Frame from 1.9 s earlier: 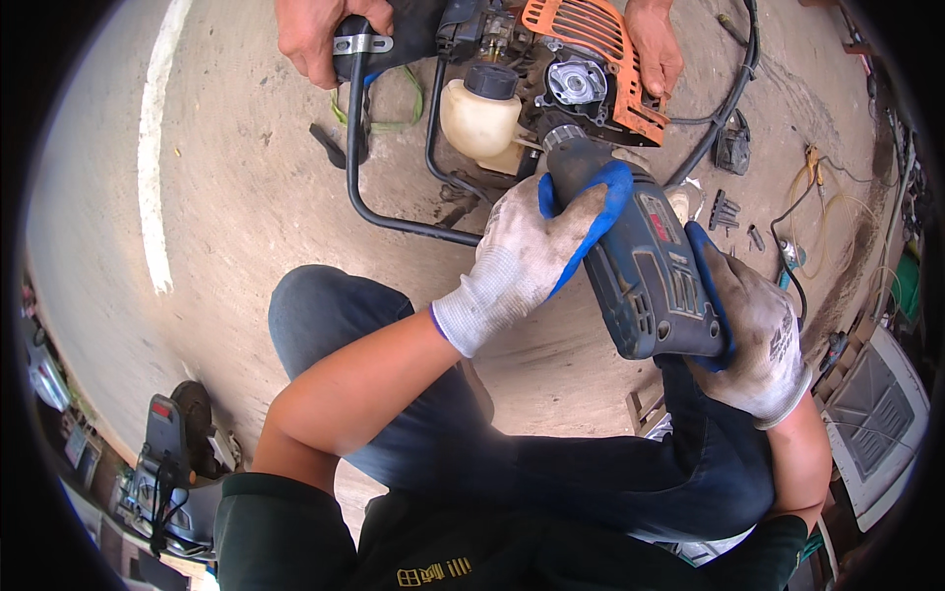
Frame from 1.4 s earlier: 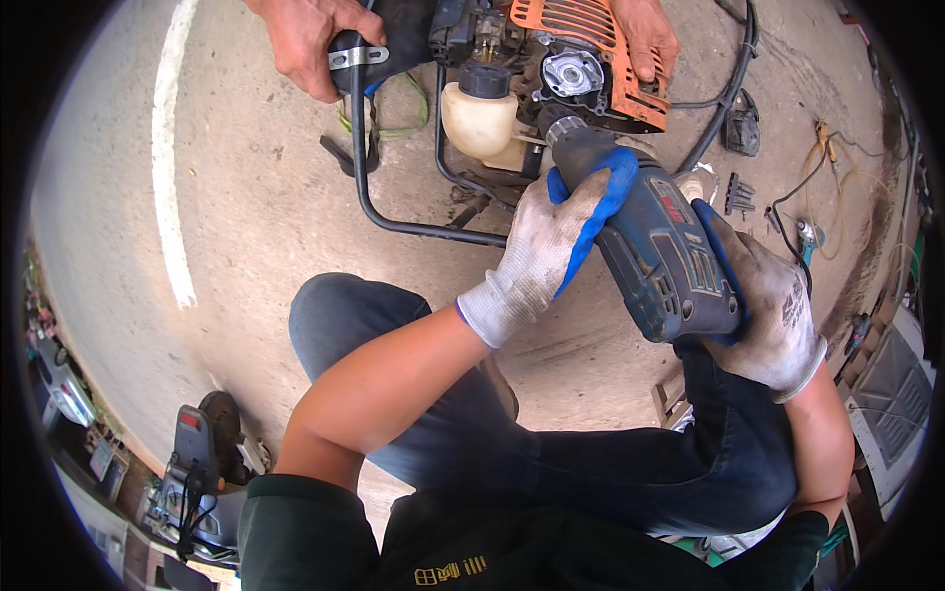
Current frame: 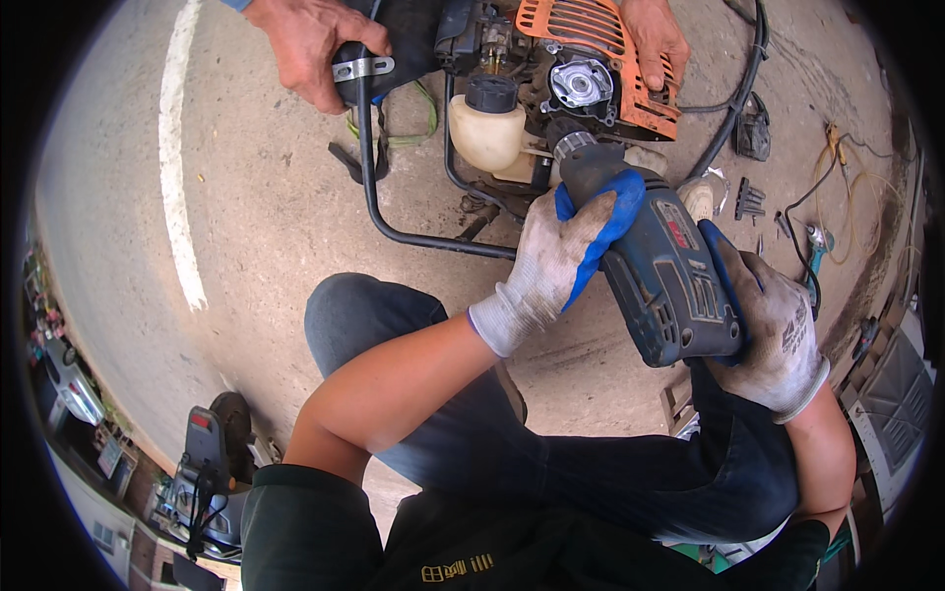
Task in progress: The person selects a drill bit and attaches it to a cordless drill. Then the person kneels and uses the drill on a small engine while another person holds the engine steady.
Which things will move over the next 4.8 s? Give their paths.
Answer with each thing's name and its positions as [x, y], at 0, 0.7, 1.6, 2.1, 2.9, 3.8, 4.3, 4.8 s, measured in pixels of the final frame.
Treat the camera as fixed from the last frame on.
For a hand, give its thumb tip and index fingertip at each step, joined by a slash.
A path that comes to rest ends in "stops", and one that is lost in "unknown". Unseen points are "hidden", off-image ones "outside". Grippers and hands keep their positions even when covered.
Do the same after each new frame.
dark blue power drill: [654, 254] [654, 253] [631, 257] [635, 257] [637, 255] [645, 250] stops
left hand: [623, 213]/[627, 178] [606, 207]/[623, 172] [608, 232]/[609, 193] [597, 235]/[616, 184] [610, 222]/[613, 185] [609, 234]/[622, 174] [608, 240]/[620, 176] [616, 213]/[616, 175]
right hand: [710, 337]/[714, 226] [711, 335]/[714, 230] [694, 350]/[699, 248] [698, 348]/[700, 247] [699, 349]/[701, 244] [700, 337]/[706, 235] stops

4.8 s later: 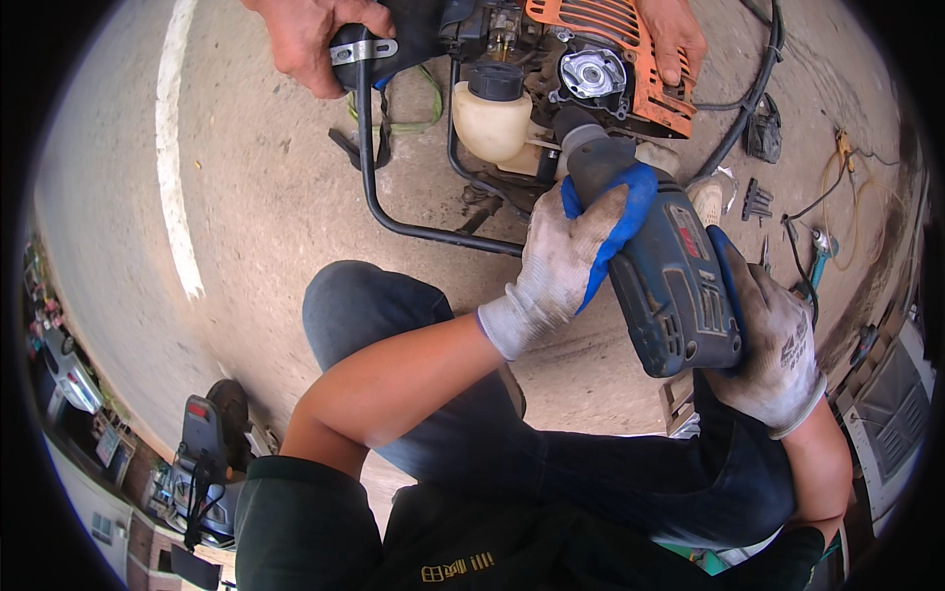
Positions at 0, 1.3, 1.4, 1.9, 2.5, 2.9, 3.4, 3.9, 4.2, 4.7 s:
dark blue power drill: [660, 251] [670, 237] [671, 238] [669, 239] [667, 235] [674, 221] [694, 230] [693, 228] [690, 225] [683, 227]
left hand: [628, 213]/[629, 173] [641, 216]/[648, 181] [641, 201]/[639, 183] [639, 194]/[634, 194] [635, 182]/[641, 184] [640, 174]/[640, 155] [664, 214]/[666, 174] [630, 222]/[656, 170] [637, 217]/[657, 162] [642, 208]/[671, 146]
right hand: [711, 343]/[722, 234] [714, 347]/[728, 232] [713, 347]/[728, 232] [712, 344]/[726, 231] [716, 341]/[727, 226] [730, 337]/[736, 213] [753, 352]/[753, 222] [747, 349]/[751, 226] [740, 345]/[746, 224] [735, 342]/[746, 219]

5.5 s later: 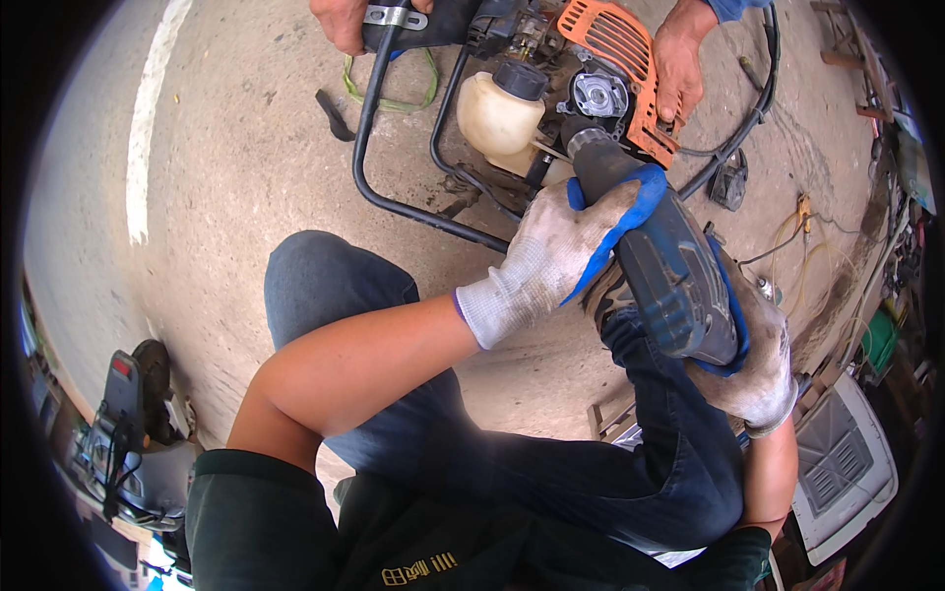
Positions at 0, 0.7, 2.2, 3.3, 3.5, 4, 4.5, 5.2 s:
dark blue power drill: [657, 245] [643, 267] [639, 265] stops
left hand: [604, 229]/[657, 181] [611, 226]/[625, 192] [621, 216]/[624, 195] [621, 231]/[625, 198] [617, 225]/[620, 199] [611, 225]/[628, 190] [605, 238]/[626, 194] [616, 216]/[617, 194]
right hand: [696, 360]/[711, 248] [680, 368]/[702, 262] [672, 361]/[696, 257] [674, 363]/[695, 261] [670, 364]/[694, 261] stops

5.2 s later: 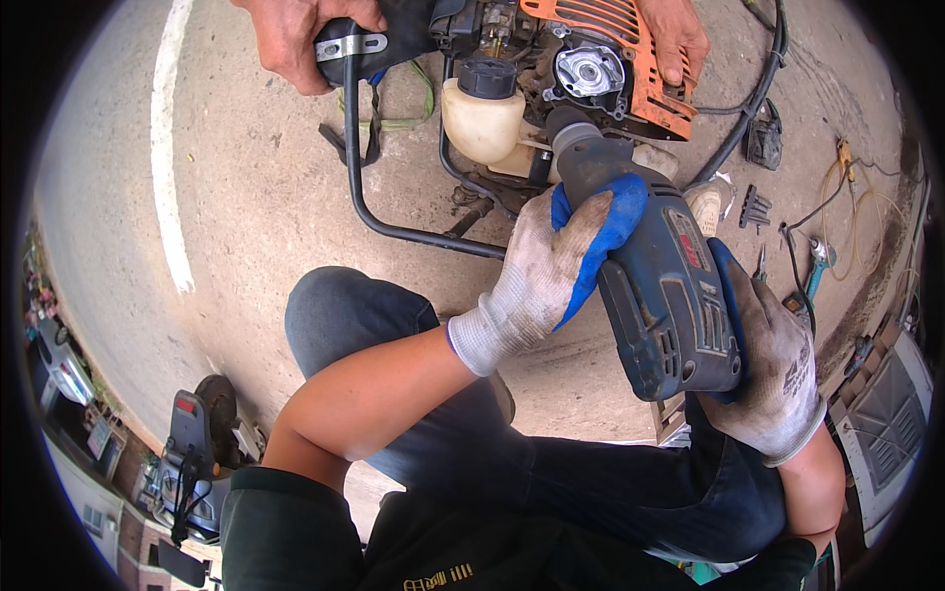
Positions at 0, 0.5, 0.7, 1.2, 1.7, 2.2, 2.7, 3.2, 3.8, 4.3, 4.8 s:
left hand: [625, 213]/[627, 183] [629, 219]/[627, 186] [630, 230]/[629, 187] [630, 224]/[630, 188] [630, 225]/[631, 184] [632, 235]/[635, 185] [625, 227]/[629, 185] [618, 231]/[638, 185] [618, 236]/[630, 185] [609, 244]/[634, 173] [612, 243]/[631, 176]

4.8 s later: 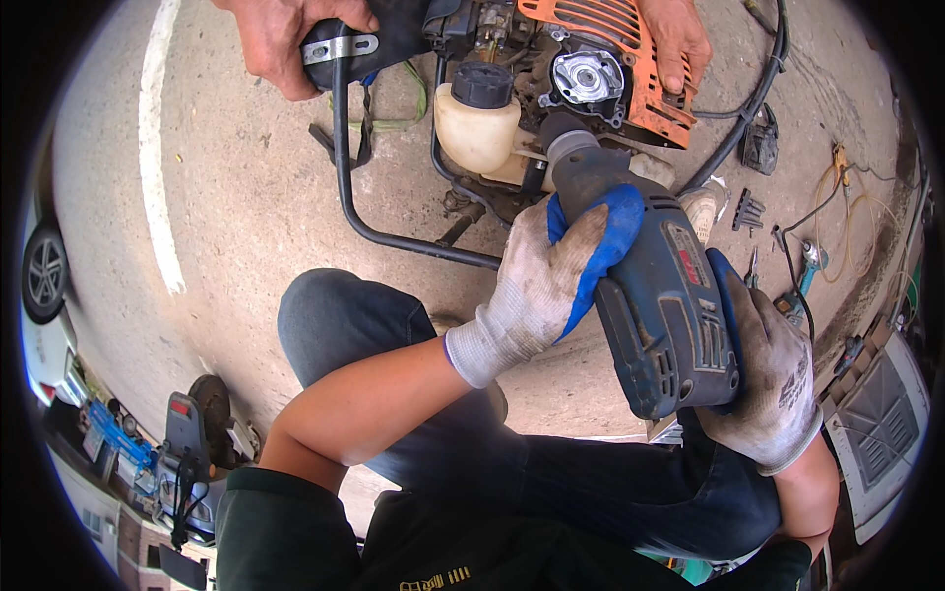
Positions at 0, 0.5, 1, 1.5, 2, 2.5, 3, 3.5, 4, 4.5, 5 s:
dark blue power drill: [653, 276] [654, 274] [657, 271] [658, 270] [661, 268] [663, 265] [661, 262] [664, 254] [668, 245] [672, 248] [678, 258]
left hand: [607, 258]/[629, 192] [606, 243]/[642, 198] [619, 238]/[637, 194] [626, 233]/[631, 195] [622, 233]/[626, 190] [596, 243]/[628, 188] [620, 246]/[628, 188] [623, 246]/[630, 181] [635, 221]/[644, 179] [642, 203]/[643, 190] [649, 245]/[652, 210]
right hand: [708, 389]/[725, 265] [706, 384]/[725, 257] [710, 384]/[728, 257] [712, 375]/[727, 254] [713, 374]/[729, 254] [713, 371]/[729, 252] [715, 365]/[730, 250] [720, 364]/[733, 244] [724, 361]/[735, 240] [729, 370]/[736, 248] [729, 379]/[741, 256]

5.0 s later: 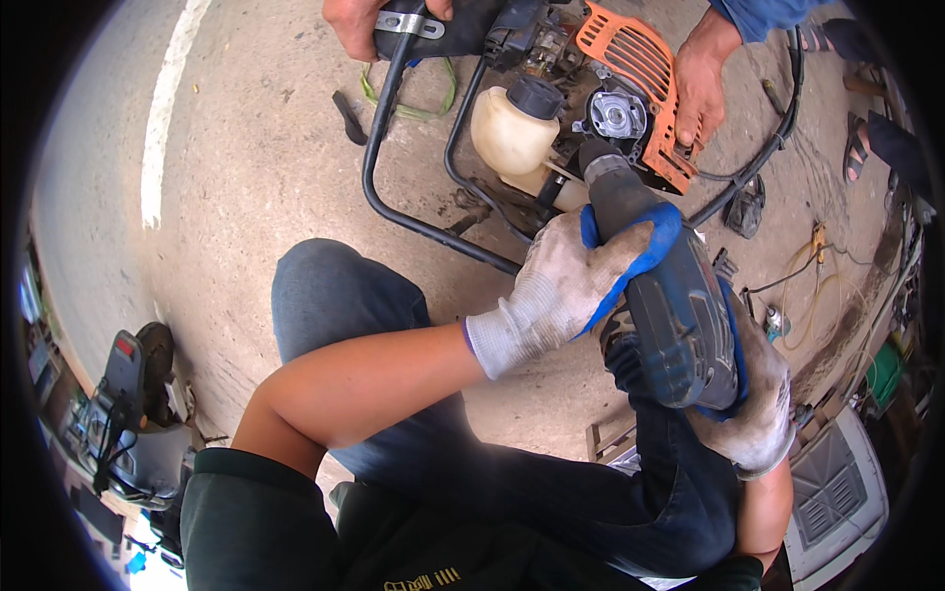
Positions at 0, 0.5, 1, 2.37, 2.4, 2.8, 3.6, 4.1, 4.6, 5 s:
dark blue power drill: [666, 281] [659, 273] [662, 275] [686, 252] [702, 249] [700, 245] [719, 225] [680, 256] [646, 278] [644, 291]
left hand: [646, 262]/[651, 235] [618, 263]/[657, 217] [613, 261]/[634, 210] [644, 257]/[669, 205] [645, 258]/[668, 204] [667, 253]/[687, 206] [652, 250]/[683, 185] [673, 248]/[639, 222] [599, 265]/[639, 221] [596, 274]/[642, 231]
right hand: [696, 399]/[720, 290] [690, 392]/[716, 284] [688, 390]/[714, 285] [707, 367]/[732, 290] [706, 367]/[732, 290] [718, 361]/[747, 298] [729, 348]/[765, 281] [702, 372]/[720, 317] [669, 394]/[706, 295] [669, 399]/[708, 298]

